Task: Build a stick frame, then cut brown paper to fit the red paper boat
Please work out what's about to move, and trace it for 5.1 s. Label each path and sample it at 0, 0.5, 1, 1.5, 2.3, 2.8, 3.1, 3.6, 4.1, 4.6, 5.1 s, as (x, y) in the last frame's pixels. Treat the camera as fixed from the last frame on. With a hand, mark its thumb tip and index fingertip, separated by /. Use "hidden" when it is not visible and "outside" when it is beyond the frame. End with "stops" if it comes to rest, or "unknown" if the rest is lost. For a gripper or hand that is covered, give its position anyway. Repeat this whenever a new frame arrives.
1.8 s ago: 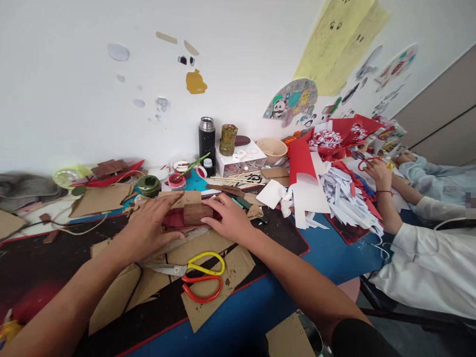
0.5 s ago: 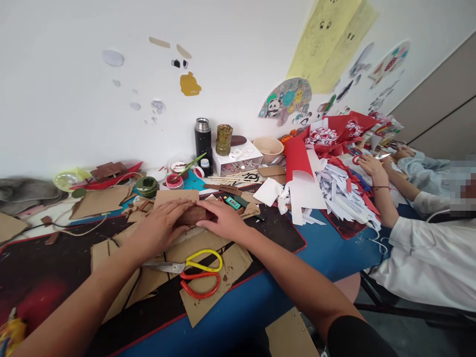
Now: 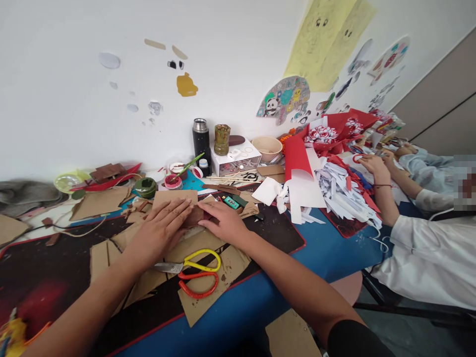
red paper boat: (186, 218) (184, 217) (184, 216) (184, 215) (175, 211) (178, 210) (179, 209) (174, 204) (156, 196) (153, 215) (171, 222)
curved brown paper piece: (195, 214) (196, 214) (196, 213) (194, 212) (190, 210) (192, 208) (192, 209) (188, 207) (168, 203) (143, 209) (170, 219)
left hand: (184, 227)/(195, 206) (181, 229)/(195, 210) (187, 229)/(194, 207) (181, 228)/(191, 207) (178, 237)/(178, 233) (181, 211)/(183, 222) (182, 211)/(186, 220) (175, 206)/(178, 202) unknown
right hand: (197, 222)/(193, 204) (193, 228)/(193, 203) (191, 223)/(192, 201) (191, 223)/(192, 199) (193, 221)/(196, 198) (195, 218)/(199, 199) (195, 220)/(199, 202) (188, 219)/(195, 200) (169, 224)/(176, 201) (190, 209)/(190, 196) (175, 234)/(176, 198)

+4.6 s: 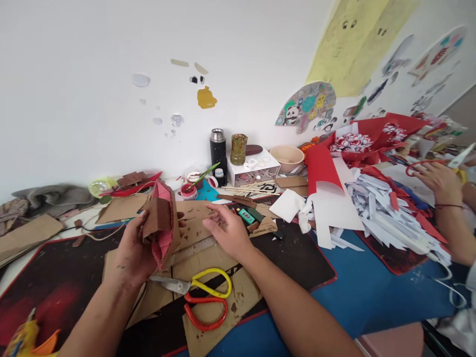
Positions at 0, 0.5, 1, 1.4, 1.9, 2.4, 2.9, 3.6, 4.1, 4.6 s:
red paper boat: (165, 224) (183, 234) (184, 233) (182, 233) (187, 234) (188, 234) (190, 234) (178, 230) (181, 227) (188, 230)
curved brown paper piece: (157, 217) (182, 230) (184, 228) (182, 228) (189, 230) (191, 228) (192, 227) (178, 217) (182, 220) (190, 227)
left hand: (154, 209)/(169, 207) (182, 221)/(189, 216) (185, 220)/(195, 217) (185, 222)/(191, 211) (189, 222)/(193, 209) (184, 224)/(192, 206) (188, 224)/(193, 206) (172, 215)/(185, 205) (179, 217)/(186, 206) (189, 223)/(191, 207)
right hand: (202, 221)/(204, 207) (184, 248)/(189, 208) (182, 252)/(189, 213) (184, 250)/(189, 210) (182, 255)/(187, 211) (185, 250)/(190, 209) (184, 250)/(191, 210) (190, 237)/(194, 207) (196, 223)/(198, 207) (196, 224)/(192, 217)

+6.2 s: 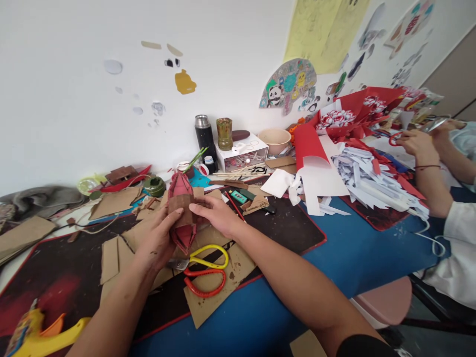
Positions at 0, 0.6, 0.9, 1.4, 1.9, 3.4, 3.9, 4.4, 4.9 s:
red paper boat: (181, 212) (183, 212) (180, 211) (178, 209) (176, 209) (176, 216) (169, 207) stops
curved brown paper piece: (181, 209) (182, 209) (179, 207) (173, 204) (174, 204) (185, 207) (177, 199) stops
left hand: (186, 207)/(185, 199) (188, 206)/(187, 198) (182, 205)/(184, 200) (170, 204)/(178, 196) (173, 203)/(177, 197) (163, 227)/(168, 194) (160, 217)/(156, 190) (164, 218)/(152, 184) (164, 213)/(160, 186)
right hand: (186, 206)/(186, 203) (185, 207)/(188, 203) (184, 207)/(186, 202) (185, 204)/(186, 201) (185, 206)/(188, 200) (199, 195)/(192, 206) (204, 182)/(196, 190) (196, 198)/(192, 192) (194, 197)/(196, 189)

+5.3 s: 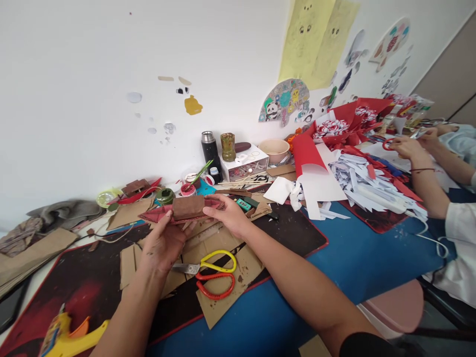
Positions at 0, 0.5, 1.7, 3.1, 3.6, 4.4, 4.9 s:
left hand: (174, 208)/(178, 203) (176, 209)/(180, 203) (179, 210)/(179, 205) (183, 210)/(183, 204) (183, 210)/(183, 205) (184, 211)/(183, 205) (174, 210)/(172, 209)
right hand: (201, 209)/(203, 198) (201, 209)/(203, 199) (204, 204)/(205, 202) (203, 207)/(210, 200) (202, 208)/(209, 201) (203, 208)/(208, 201) (211, 194)/(210, 203)

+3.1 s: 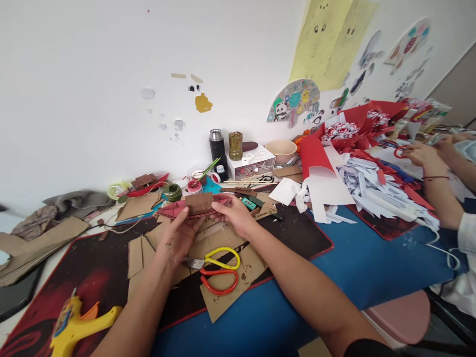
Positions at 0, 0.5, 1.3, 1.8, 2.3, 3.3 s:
curved brown paper piece: (199, 203) (199, 203) (200, 205) (192, 201) stops
left hand: (190, 205)/(190, 200) (189, 205)/(189, 200) (190, 206)/(189, 200) (181, 205)/(179, 204) (176, 204)/(175, 203) (179, 203)/(180, 202)
right hand: (209, 203)/(215, 197) (209, 204)/(214, 198) (209, 205)/(214, 198) (217, 191)/(216, 200) (221, 188)/(217, 198) (214, 196)/(214, 201)

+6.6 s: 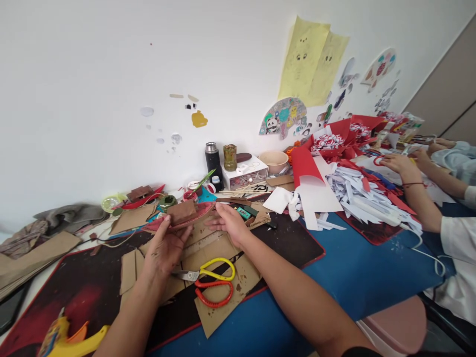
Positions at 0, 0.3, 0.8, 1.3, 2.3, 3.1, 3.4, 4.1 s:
red paper boat: (181, 219) (182, 219) (185, 219) (184, 220) (180, 220) (171, 219) (176, 221) hidden
curved brown paper piece: (181, 211) (186, 213) (198, 214) (197, 216) (194, 215) (194, 215) (200, 217) (198, 214)
left hand: (173, 214)/(172, 215) (177, 215)/(174, 213) (189, 219)/(175, 204) (187, 219)/(176, 205) (186, 218)/(177, 205) (185, 217)/(165, 201) (193, 224)/(174, 203) unknown
right hand: (213, 201)/(209, 208) (214, 200)/(210, 209) (209, 206)/(210, 207) (207, 208)/(210, 208) (204, 212)/(208, 208) (207, 208)/(210, 207) (206, 210)/(209, 217) (207, 211)/(212, 219)

